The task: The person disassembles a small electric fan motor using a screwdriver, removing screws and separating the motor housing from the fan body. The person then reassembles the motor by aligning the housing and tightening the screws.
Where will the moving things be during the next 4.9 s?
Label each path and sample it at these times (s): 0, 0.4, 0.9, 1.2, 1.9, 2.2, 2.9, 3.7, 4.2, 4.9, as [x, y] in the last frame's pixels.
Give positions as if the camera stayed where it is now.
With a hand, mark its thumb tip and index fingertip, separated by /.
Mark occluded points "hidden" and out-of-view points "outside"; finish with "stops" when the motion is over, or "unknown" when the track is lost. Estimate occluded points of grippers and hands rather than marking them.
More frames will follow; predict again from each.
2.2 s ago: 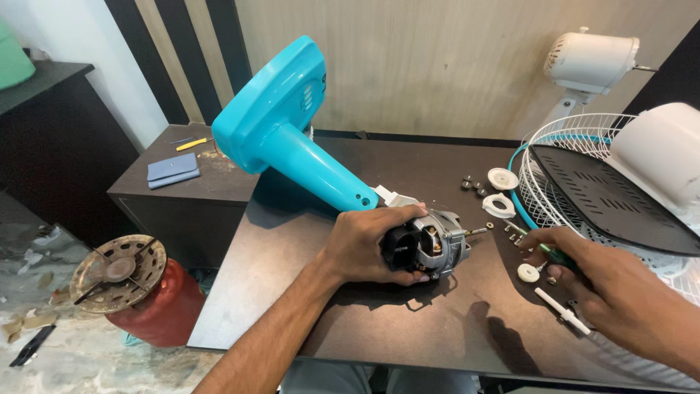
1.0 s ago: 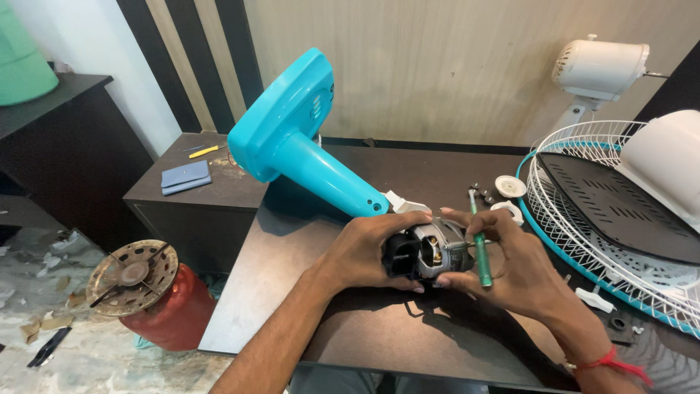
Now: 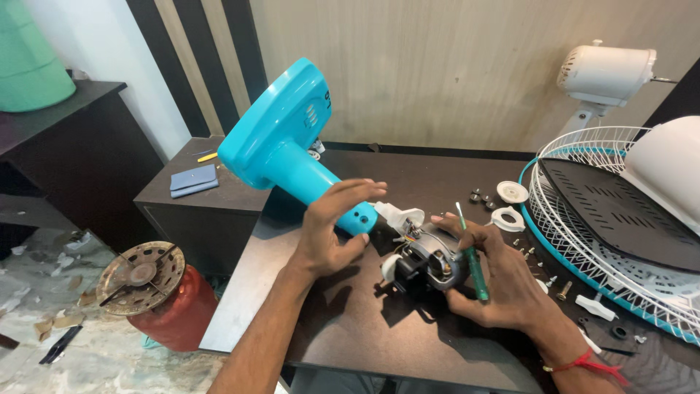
green screwdriver: [472, 257] [482, 247] [487, 237] [485, 234] [492, 219] [511, 228] [470, 206] [455, 183] [464, 192] [454, 205]
fan motor with white bracket: [431, 258] [440, 256] [449, 255] [447, 249] [447, 238] [442, 236] [422, 219] [407, 204] [402, 197] [410, 201]
turquoise fan base: [287, 148] [280, 152] [276, 157] [279, 159] [317, 165] [309, 165] [301, 145] stops
left hand: [361, 239]/[382, 193] [367, 227]/[358, 209] [345, 206]/[348, 205] [289, 175]/[239, 191] [324, 185]/[269, 170] [319, 185]/[246, 168] [410, 222]/[408, 188] [399, 205]/[408, 160] [401, 208]/[403, 177] [408, 210]/[399, 192]
right hand: [449, 292]/[467, 244] [473, 283]/[478, 239] [476, 265]/[481, 229] [470, 259]/[477, 226] [480, 239]/[476, 208] [484, 242]/[488, 216] [454, 232]/[450, 204] [435, 200]/[436, 174] [447, 201]/[447, 178] [454, 221]/[439, 191]

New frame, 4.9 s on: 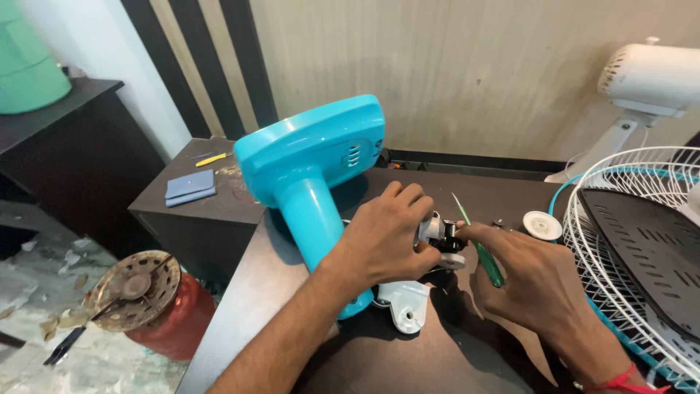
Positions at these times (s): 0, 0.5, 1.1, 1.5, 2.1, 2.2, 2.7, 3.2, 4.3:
green screwdriver: [480, 246] [480, 237] [481, 232] [486, 233] [462, 230] [465, 227] [480, 226] [502, 224] [472, 229]
fan motor with white bracket: [428, 236] [435, 230] [429, 232] [420, 237] [421, 236] [423, 233] [429, 228] [444, 220] [417, 233]
left hand: [424, 249]/[414, 226] [427, 243]/[428, 218] [412, 228]/[422, 203] [328, 175]/[325, 152] [375, 200]/[379, 174] [381, 203]/[387, 180] [488, 350]/[487, 343] [445, 284]/[441, 292] [437, 281]/[417, 199]
right hand: [480, 265]/[463, 229] [480, 255]/[469, 223] [448, 246]/[460, 226] [447, 246]/[473, 234] [421, 236]/[453, 227] [432, 232]/[461, 229] [446, 218]/[472, 222] [474, 210]/[485, 227] [444, 216]/[452, 232]

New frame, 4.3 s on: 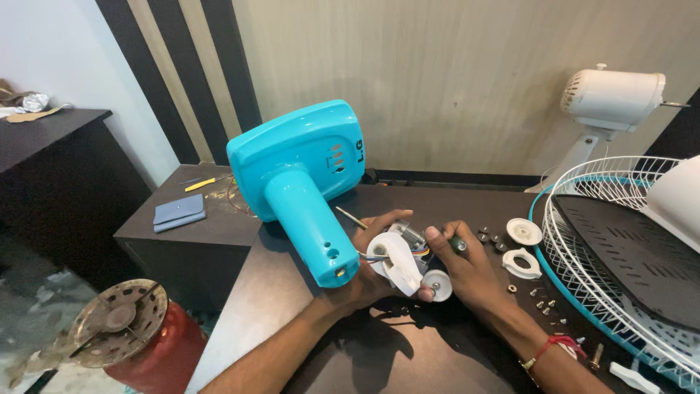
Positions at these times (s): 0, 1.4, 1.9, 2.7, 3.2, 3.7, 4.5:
green screwdriver: [458, 243] [562, 249] [499, 277] [466, 316] [467, 318] [466, 317] [462, 307]
left hand: [428, 291]/[405, 215] [420, 273]/[398, 215] [413, 272]/[396, 216] [412, 287]/[397, 214] stops
right hand: [431, 231]/[440, 247] [549, 221]/[513, 244] [466, 281]/[478, 266] [439, 316]/[453, 305] [437, 316]/[452, 304] [436, 317]/[449, 303] [426, 313]/[455, 281]

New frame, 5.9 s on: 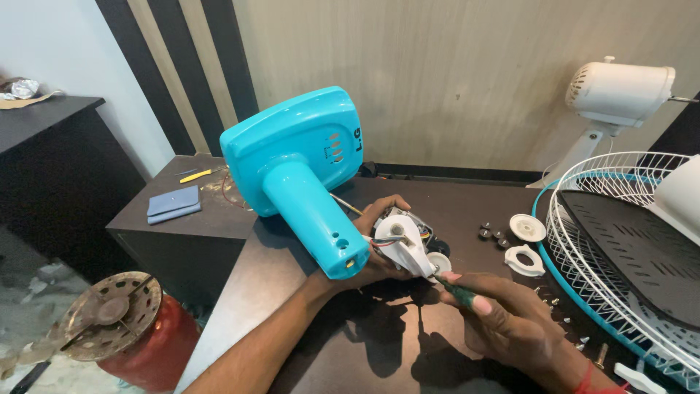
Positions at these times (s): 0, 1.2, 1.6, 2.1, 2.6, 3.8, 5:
green screwdriver: [460, 293] [459, 284] [464, 282] [466, 274] [464, 271] stops
left hand: [416, 276]/[406, 206] [425, 274]/[414, 225] [424, 275]/[415, 223] [419, 259]/[407, 204] [417, 257]/[408, 207] [417, 259]/[410, 211] [418, 263]/[410, 218]
right hand: [474, 303]/[452, 279] [463, 300]/[452, 273] [446, 294]/[475, 266] [448, 287]/[494, 260] [455, 278]/[486, 252] [448, 282]/[468, 255] [450, 285]/[489, 259]

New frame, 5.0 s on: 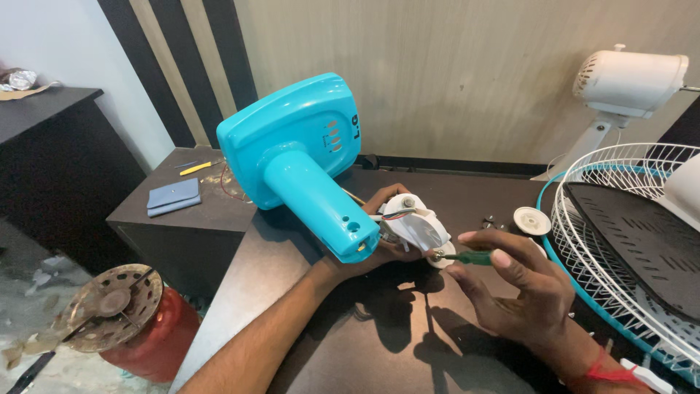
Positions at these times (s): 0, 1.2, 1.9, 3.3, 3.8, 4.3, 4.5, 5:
left hand: [423, 254]/[414, 208] [424, 253]/[415, 206] [426, 254]/[416, 204] [418, 249]/[410, 194] [425, 254]/[413, 197] [423, 252]/[409, 190] [422, 251]/[409, 189] [419, 250]/[411, 194]
right hand: [456, 276]/[498, 250] [452, 278]/[490, 244] [470, 273]/[483, 228] [463, 276]/[498, 238] [460, 270]/[502, 240] [469, 267]/[496, 231] [456, 268]/[483, 240] [461, 263]/[495, 234]

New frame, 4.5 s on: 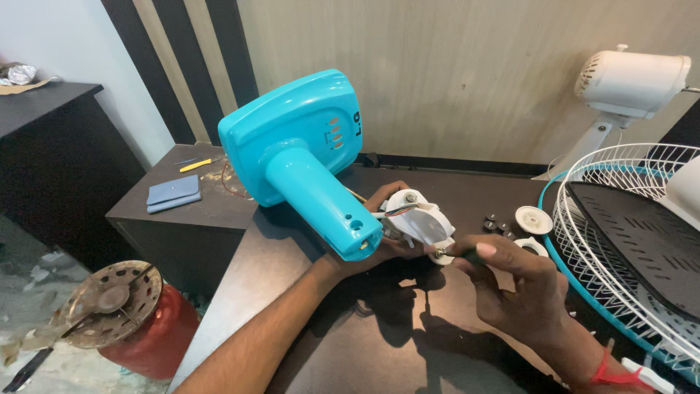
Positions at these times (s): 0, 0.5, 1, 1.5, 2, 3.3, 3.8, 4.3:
left hand: [423, 251]/[411, 188] [420, 249]/[413, 193] [423, 251]/[414, 203] [424, 251]/[414, 196] [424, 249]/[415, 197] [425, 251]/[411, 190] [423, 251]/[409, 186] [421, 250]/[412, 193]
right hand: [458, 268]/[487, 239] [464, 262]/[498, 234] [465, 262]/[498, 230] [471, 257]/[502, 222] [458, 262]/[498, 229] [465, 261]/[490, 237] [449, 267]/[485, 236] [453, 279]/[489, 249]

